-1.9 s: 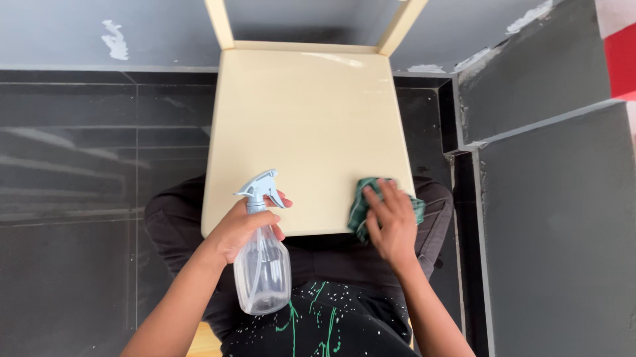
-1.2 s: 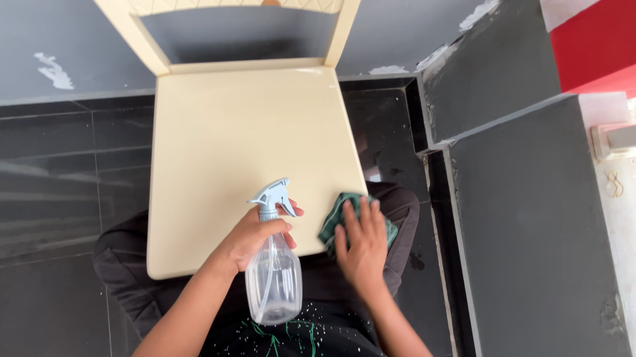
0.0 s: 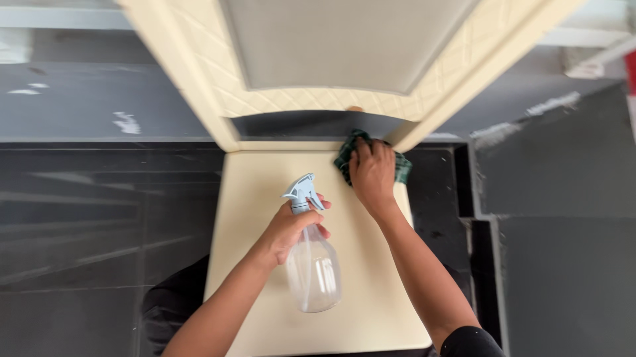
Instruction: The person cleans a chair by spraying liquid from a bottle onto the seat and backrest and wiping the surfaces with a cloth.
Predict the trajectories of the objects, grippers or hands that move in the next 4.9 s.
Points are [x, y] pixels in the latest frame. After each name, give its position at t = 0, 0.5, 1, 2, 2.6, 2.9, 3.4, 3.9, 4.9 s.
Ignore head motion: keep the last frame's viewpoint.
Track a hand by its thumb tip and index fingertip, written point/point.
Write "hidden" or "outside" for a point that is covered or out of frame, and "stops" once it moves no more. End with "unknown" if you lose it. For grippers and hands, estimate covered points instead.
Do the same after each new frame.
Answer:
clear spray bottle with light blue trigger: [311, 250] [264, 275] [268, 264] [273, 249] [259, 290] [244, 297] [291, 300] [272, 309] [273, 333]
green checked cloth: [368, 159] [300, 158] [300, 157] [338, 177] [286, 174] [286, 179] [387, 209] [395, 199] [357, 196]
left hand: [318, 217]/[322, 200] [264, 237]/[269, 215] [267, 225]/[275, 207] [268, 214]/[272, 194] [255, 256]/[259, 231] [242, 263]/[246, 238] [293, 264]/[299, 239] [274, 274]/[280, 249] [274, 297]/[278, 270]
right hand: [355, 153]/[360, 139] [285, 159]/[281, 142] [286, 158]/[281, 141] [326, 179]/[322, 158] [269, 180]/[264, 157] [274, 186]/[268, 163] [374, 207]/[379, 183] [386, 198]/[392, 177] [345, 198]/[342, 176]

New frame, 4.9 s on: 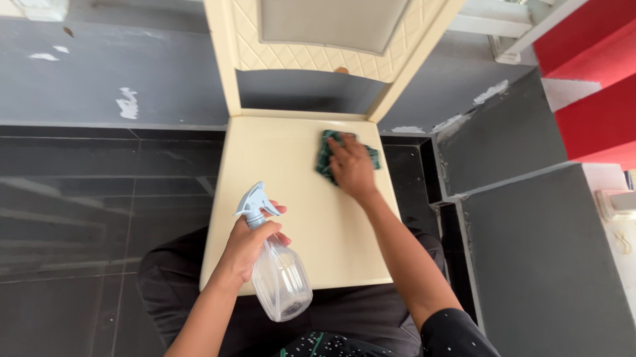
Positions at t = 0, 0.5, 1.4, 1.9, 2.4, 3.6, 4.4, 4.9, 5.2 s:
clear spray bottle with light blue trigger: [274, 261] [302, 265] [271, 277] [301, 266] [263, 274] [303, 277] [266, 278] [301, 289] [321, 289]
green checked cloth: [344, 156] [382, 185] [339, 167] [385, 204] [282, 162] [391, 206] [283, 190] [382, 196] [398, 214]
left hand: [276, 226]/[278, 208] [306, 230]/[310, 213] [271, 242]/[274, 222] [307, 234]/[310, 216] [264, 240]/[268, 219] [308, 245]/[312, 228] [262, 244]/[265, 224] [301, 255]/[304, 234] [324, 255]/[326, 233]
right hand: [334, 158]/[331, 138] [374, 184]/[375, 165] [330, 173]/[323, 153] [377, 204]/[378, 185] [270, 169]/[259, 149] [382, 207]/[382, 186] [275, 201]/[260, 181] [371, 196]/[370, 176] [390, 215]/[391, 194]

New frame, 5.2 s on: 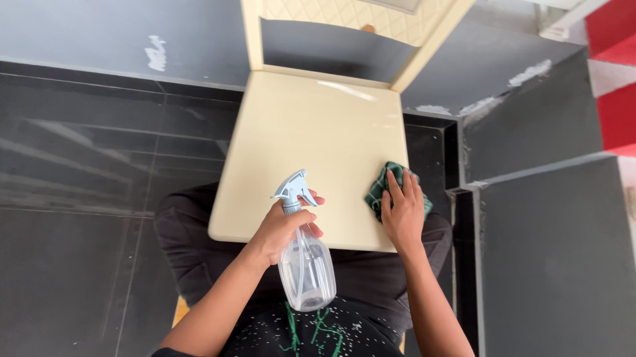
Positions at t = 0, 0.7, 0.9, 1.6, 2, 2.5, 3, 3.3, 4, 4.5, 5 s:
clear spray bottle with light blue trigger: [303, 249] [246, 236] [240, 236] [292, 239] [319, 234] [267, 235] [237, 239] [242, 243] [315, 242] [279, 246] [240, 248]
green checked cloth: [395, 191] [281, 141] [265, 149] [385, 178] [390, 191] [343, 171] [272, 156] [286, 172] [389, 195] [363, 193] [282, 164]
left hand: [309, 216]/[316, 197] [246, 203]/[253, 184] [239, 202]/[248, 184] [301, 206]/[307, 190] [332, 204]/[333, 188] [270, 203]/[277, 186] [238, 205]/[248, 188] [244, 209]/[252, 190] [327, 211]/[331, 196] [284, 214]/[290, 197] [237, 215]/[247, 196]
right hand: [386, 192]/[390, 171] [269, 146]/[259, 124] [253, 160]/[240, 141] [375, 178]/[375, 158] [381, 194]/[383, 173] [329, 176]/[327, 152] [257, 167]/[244, 144] [278, 185]/[263, 162] [379, 198]/[377, 177] [350, 197]/[346, 174] [269, 175]/[256, 151]

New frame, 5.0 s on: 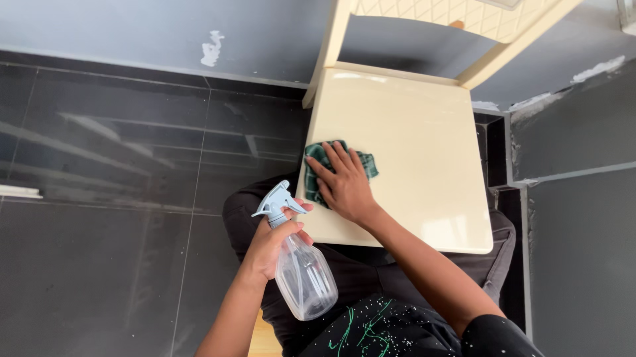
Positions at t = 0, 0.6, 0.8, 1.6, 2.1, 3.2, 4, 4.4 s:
clear spray bottle with light blue trigger: [298, 258] [303, 262] [323, 259] [370, 250] [323, 265] [363, 229] [357, 215] [358, 229]
green checked cloth: [336, 171] [339, 194] [387, 199] [445, 218] [374, 194] [429, 186] [427, 191] [421, 156]
left hand: [296, 225]/[302, 204] [303, 227]/[308, 205] [326, 225]/[327, 204] [378, 220]/[379, 203] [326, 233]/[327, 213] [372, 200]/[371, 185] [362, 189]/[363, 175] [363, 201]/[362, 184]
right hand: [321, 181]/[310, 156] [328, 207]/[315, 182] [374, 208]/[365, 183] [431, 223]/[428, 199] [359, 207]/[349, 180] [415, 189]/[417, 166] [415, 196]/[415, 173] [407, 160]/[408, 136]

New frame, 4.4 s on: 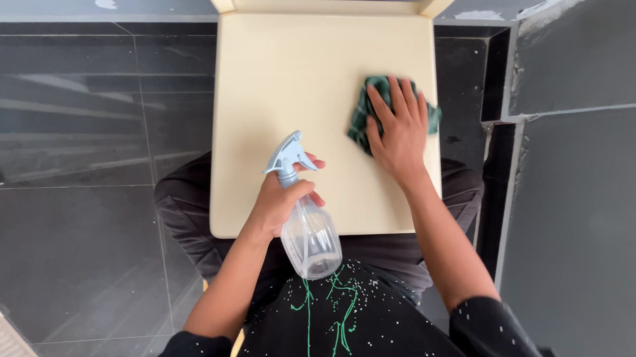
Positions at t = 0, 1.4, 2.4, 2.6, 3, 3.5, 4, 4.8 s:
clear spray bottle with light blue trigger: [305, 218] [275, 224] [275, 224] [268, 225] [287, 227] [320, 208] [316, 186] [260, 197]
green checked cloth: [390, 113] [309, 108] [336, 93] [323, 141] [392, 157] [411, 144] [405, 62] [277, 48]
left hand: [308, 185]/[311, 160] [269, 193]/[268, 165] [276, 191]/[281, 165] [270, 190]/[274, 163] [293, 193]/[298, 168] [330, 173]/[335, 149] [325, 149]/[330, 129] [256, 160]/[261, 133]
right hand: [373, 119]/[372, 86] [292, 121]/[280, 89] [320, 104]/[310, 71] [309, 154]/[297, 124] [376, 160]/[373, 131] [394, 145]/[397, 115] [390, 62]/[392, 30] [260, 57]/[248, 22]

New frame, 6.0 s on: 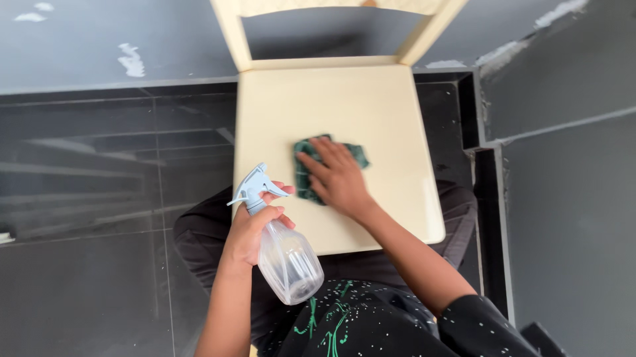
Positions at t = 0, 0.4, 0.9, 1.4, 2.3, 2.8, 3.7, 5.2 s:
clear spray bottle with light blue trigger: [281, 244] [306, 245] [278, 254] [289, 247] [364, 150] [370, 123] [361, 134] [349, 144]
green checked cloth: [326, 167] [379, 135] [321, 184] [346, 161] [403, 90] [399, 81] [407, 45] outside
left hand: [277, 210]/[281, 188] [306, 211]/[310, 189] [272, 221]/[276, 198] [289, 215]/[292, 191] [381, 131]/[382, 104] [391, 108]/[390, 80] [375, 118]/[376, 86] [361, 118]/[364, 83]
right hand: [315, 179]/[303, 154] [366, 135]/[366, 111] [313, 199]/[298, 174] [334, 169]/[325, 146] [388, 103]/[399, 76] [390, 92]/[416, 61] [399, 54]/[425, 42] outside

